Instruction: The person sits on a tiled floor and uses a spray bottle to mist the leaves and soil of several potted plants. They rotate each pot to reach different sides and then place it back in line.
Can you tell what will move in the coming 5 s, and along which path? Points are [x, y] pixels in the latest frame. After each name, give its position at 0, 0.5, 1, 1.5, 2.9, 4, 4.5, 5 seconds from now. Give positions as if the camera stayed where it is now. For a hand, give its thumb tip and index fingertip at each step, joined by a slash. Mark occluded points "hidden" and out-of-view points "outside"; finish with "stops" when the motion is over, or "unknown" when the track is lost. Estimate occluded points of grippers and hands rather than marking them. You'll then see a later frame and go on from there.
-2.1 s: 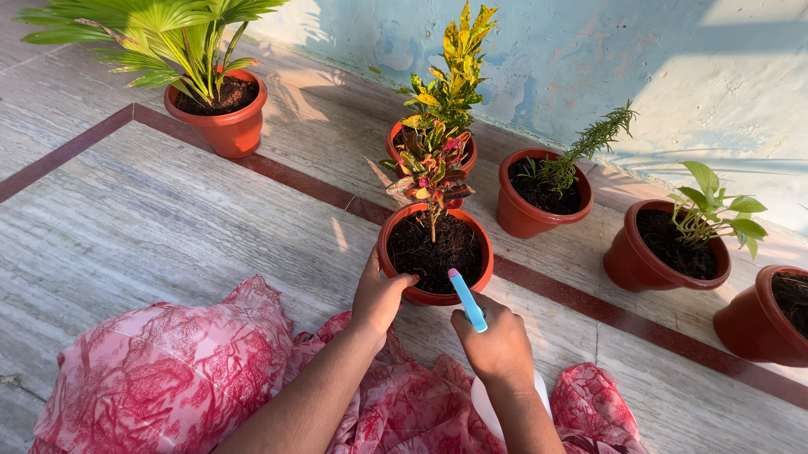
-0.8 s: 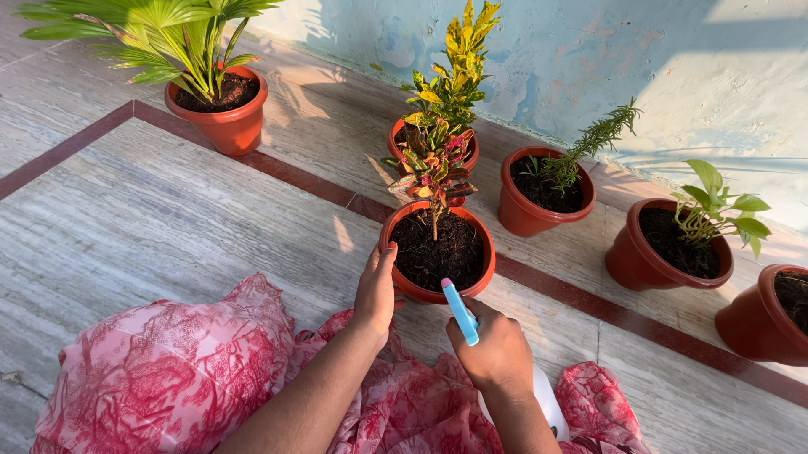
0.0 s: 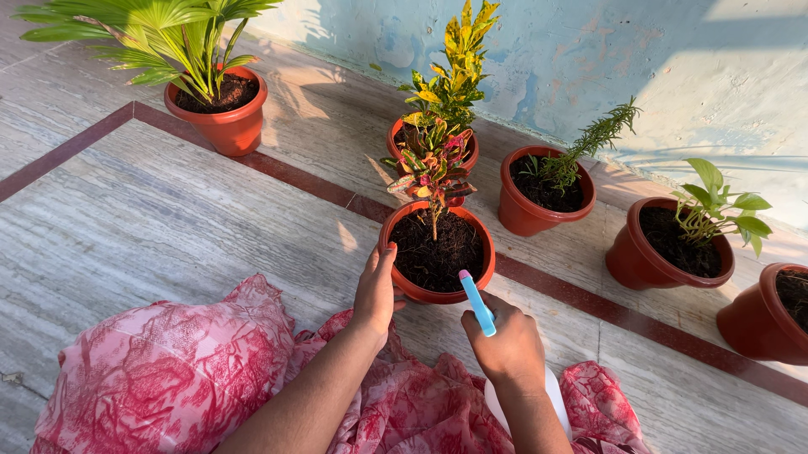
white spray bottle with blue trigger head: [486, 322] [492, 318] [496, 317] [501, 314] [484, 334] [483, 337] [488, 340] [498, 327]
left hand: [391, 247]/[380, 244] [437, 289]/[394, 282] [434, 291]/[403, 277] [433, 294]/[400, 278] [409, 277]/[392, 251] [411, 274]/[394, 271] [406, 271]/[390, 255] [399, 261]/[389, 242]
right hand: [468, 317]/[472, 306] [475, 312]/[478, 302] [479, 312]/[482, 305] [482, 307]/[489, 298] [466, 329]/[472, 307] [465, 333]/[473, 325] [470, 334]/[476, 317] [471, 319]/[479, 311]

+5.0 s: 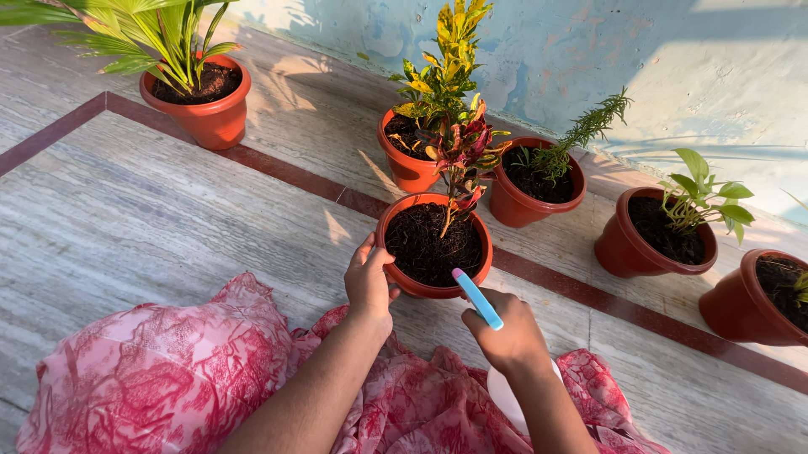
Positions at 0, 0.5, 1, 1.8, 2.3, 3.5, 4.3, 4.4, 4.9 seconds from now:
white spray bottle with blue trigger head: [491, 318] [476, 276] [482, 278] [511, 290] [526, 306] [493, 317] stops
left hand: [391, 254]/[380, 234] [390, 254]/[381, 236] [392, 255]/[380, 236] [394, 253]/[382, 236] [395, 253]/[381, 236] [410, 274]/[391, 257] [414, 275]/[383, 264] stops
right hand: [464, 311]/[471, 303] [457, 296]/[464, 300] [460, 297]/[468, 300] [486, 291]/[481, 279] [498, 299]/[495, 289] [473, 314]/[479, 309] [474, 311]/[478, 287] stops

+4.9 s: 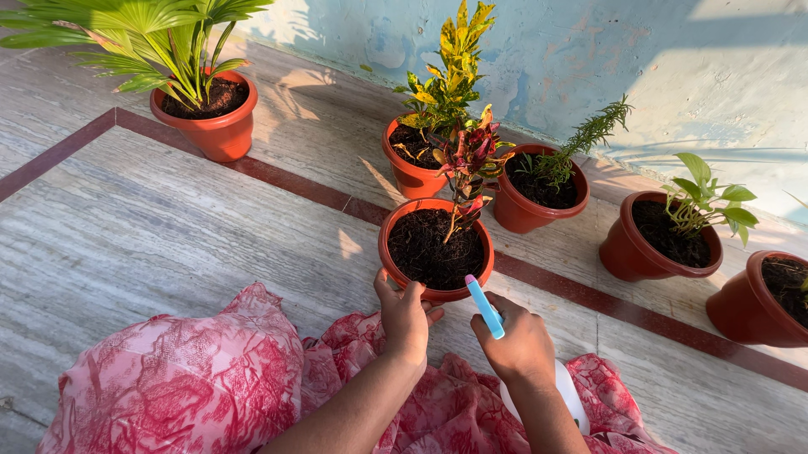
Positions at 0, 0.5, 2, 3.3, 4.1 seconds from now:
terracotta-colored pot with red-leaved croton: [437, 238] [444, 241] [449, 244] stops
left hand: [418, 282]/[387, 268] [404, 268]/[400, 245] [424, 282]/[395, 266] [417, 278]/[388, 252] [428, 287]/[390, 260]

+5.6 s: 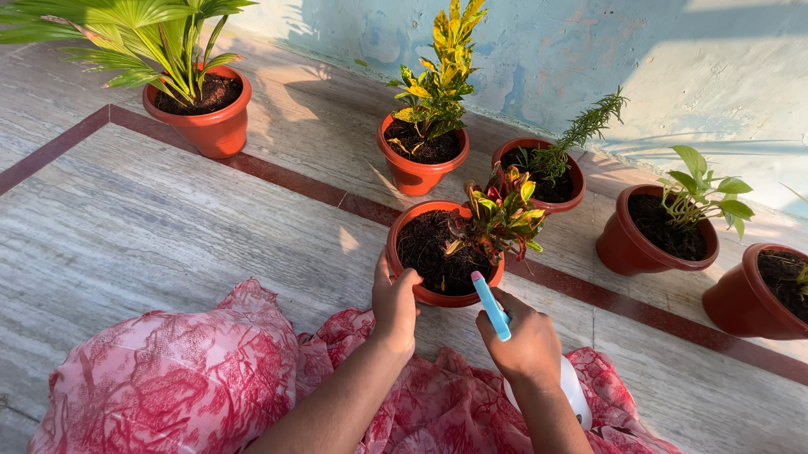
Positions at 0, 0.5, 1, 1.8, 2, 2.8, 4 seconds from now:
left hand: [418, 276]/[389, 250] [421, 278]/[391, 261] [430, 273]/[387, 267] [403, 267]/[398, 243] [403, 266]/[384, 243] [402, 261]/[383, 233] [396, 271]/[384, 237]

